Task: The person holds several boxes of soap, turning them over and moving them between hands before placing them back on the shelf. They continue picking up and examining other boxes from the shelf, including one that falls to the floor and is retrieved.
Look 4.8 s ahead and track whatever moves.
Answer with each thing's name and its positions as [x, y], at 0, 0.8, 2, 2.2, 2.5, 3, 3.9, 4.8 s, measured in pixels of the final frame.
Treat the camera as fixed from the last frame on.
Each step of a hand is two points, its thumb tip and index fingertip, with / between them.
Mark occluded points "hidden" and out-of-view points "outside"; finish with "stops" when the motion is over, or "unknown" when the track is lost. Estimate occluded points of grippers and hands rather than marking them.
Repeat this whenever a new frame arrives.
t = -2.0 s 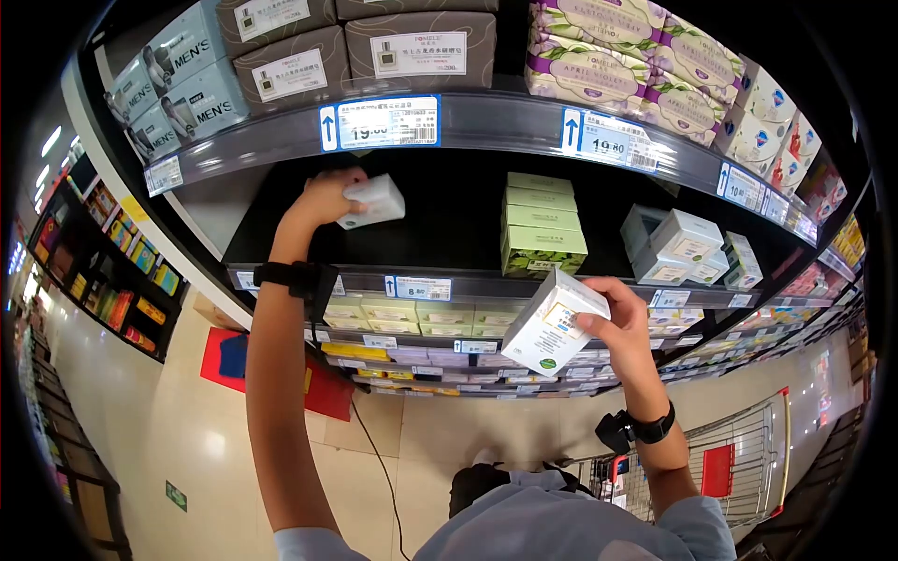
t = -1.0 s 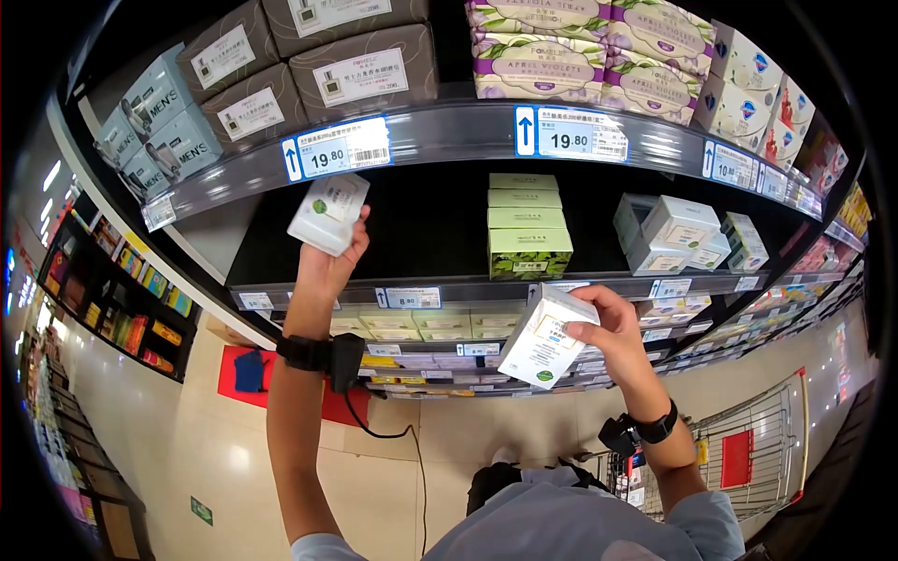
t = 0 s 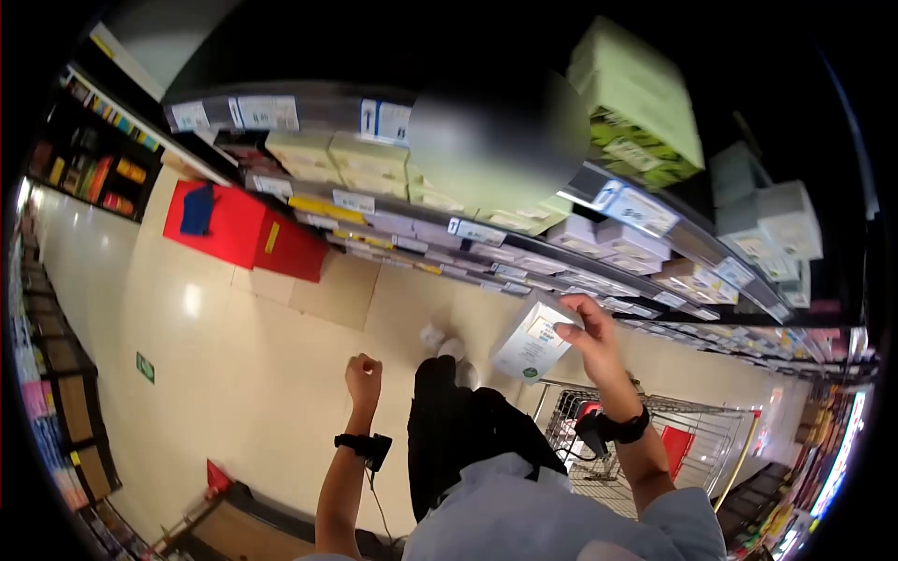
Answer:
white soap box with green leaf logo: [432, 337] [440, 317] [302, 46] [357, 57] [423, 30] [418, 62] [430, 75] [421, 71]
white soap box with green leaf logo: [536, 338] [470, 330] outside [464, 16] [513, 12] outside outside [435, 22]
left hand: [376, 359]/[372, 363] [430, 316]/[428, 309] [235, 34]/[235, 15] [284, 23]/[287, 13] [353, 9]/outside [363, 69]/[362, 34] [363, 86]/[369, 49] [379, 85]/[376, 1]
right hand: [557, 328]/[558, 304] [479, 326]/[482, 326] outside outside outside outside [422, 18]/outside [442, 23]/[481, 47]

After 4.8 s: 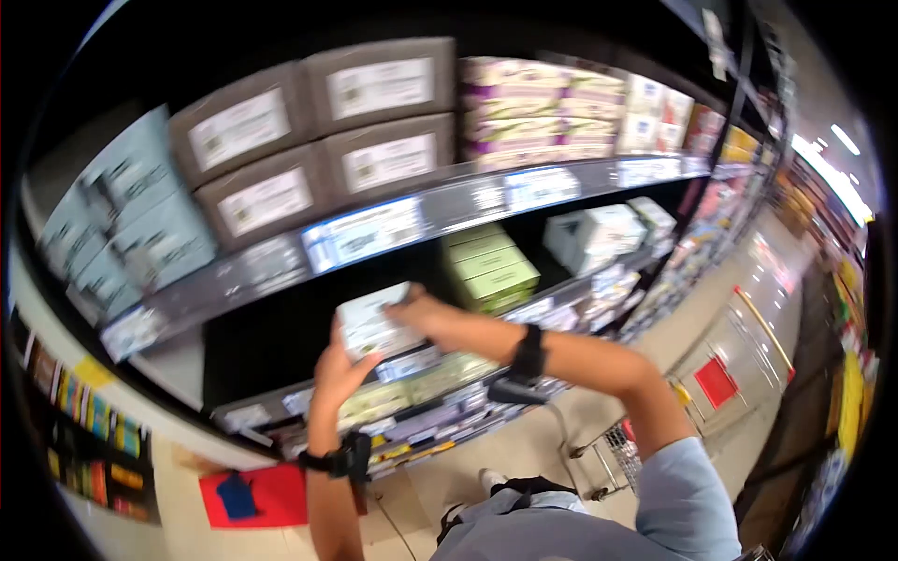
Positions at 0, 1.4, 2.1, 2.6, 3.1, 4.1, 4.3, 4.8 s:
white soap box with green leaf logo: [379, 331] [383, 333] [387, 330] [392, 329] [391, 330] [389, 321] [412, 295] [385, 321]
white soap box with green leaf logo: [612, 231] [596, 231] [443, 268] [362, 282] [371, 280] stops
left hand: [377, 355]/[339, 307] [381, 350]/[358, 316] [381, 350]/[345, 313] [385, 350]/[344, 313] [383, 359]/[343, 308] [382, 372]/[338, 307] [376, 353]/[327, 301] [363, 326]/[358, 304]
right hand: [383, 305]/[401, 300] [602, 247]/[595, 199] [444, 255]/[439, 230] [371, 283]/[367, 262] [383, 283]/[376, 268] [425, 330]/[394, 296] [431, 302]/[416, 249] [417, 321]/[416, 290]

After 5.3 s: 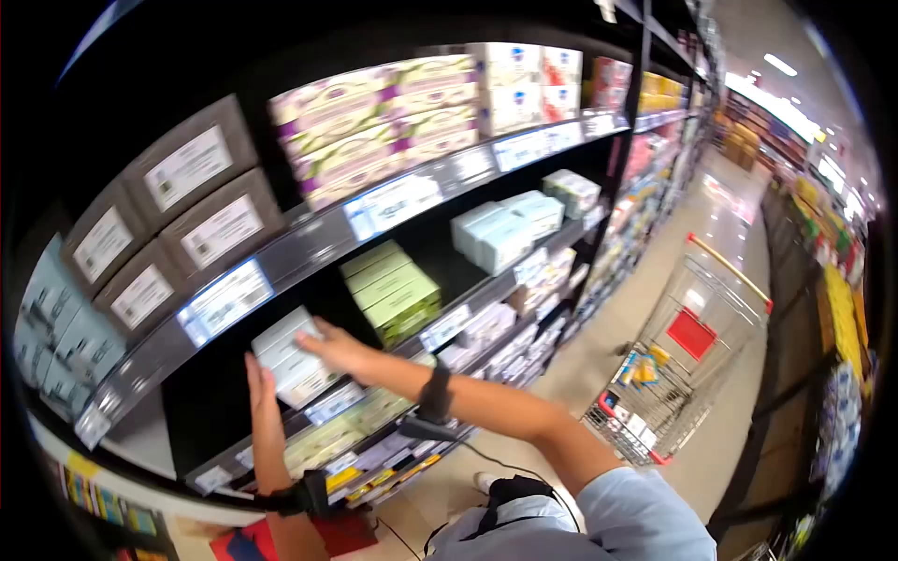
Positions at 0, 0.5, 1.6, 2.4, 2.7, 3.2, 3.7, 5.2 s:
pale blue soap box: [488, 231] [488, 231] [480, 240] [482, 224] [473, 243] [484, 237] stops
left hand: [267, 367]/[252, 350] [279, 377]/[258, 353] [285, 374]/[261, 347] stops
right hand: [296, 335]/[316, 318] [308, 356]/[328, 325] [468, 236]/[479, 220] [469, 202]/[483, 199] [468, 226]/[474, 214] [452, 227]/[456, 202] [464, 176]/[465, 167] [543, 193]/[553, 189]

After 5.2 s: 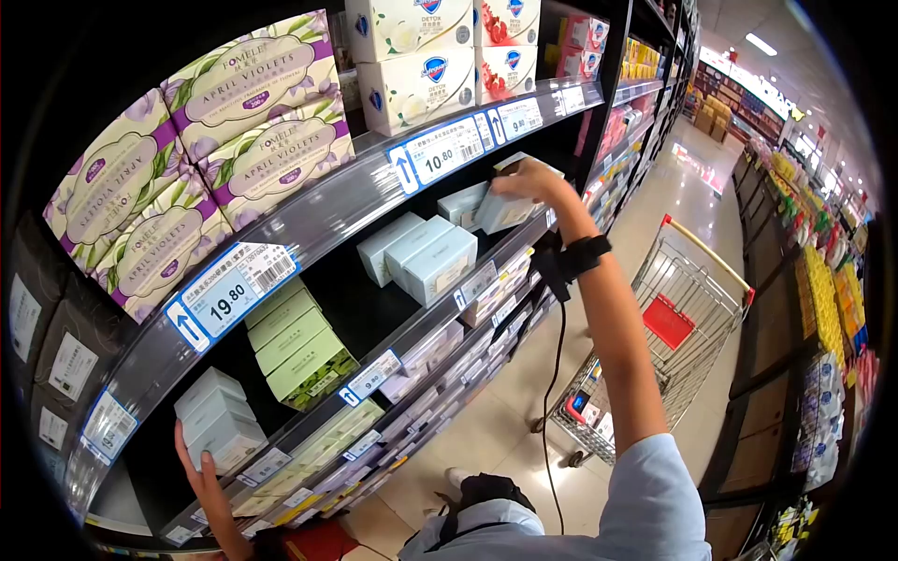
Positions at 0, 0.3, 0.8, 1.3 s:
pale blue soap box: [504, 206] [507, 204] [484, 220] [490, 208]
right hand: [490, 191]/[505, 181] [489, 180]/[505, 175] [461, 219]/[453, 190] [397, 220]/[414, 182]

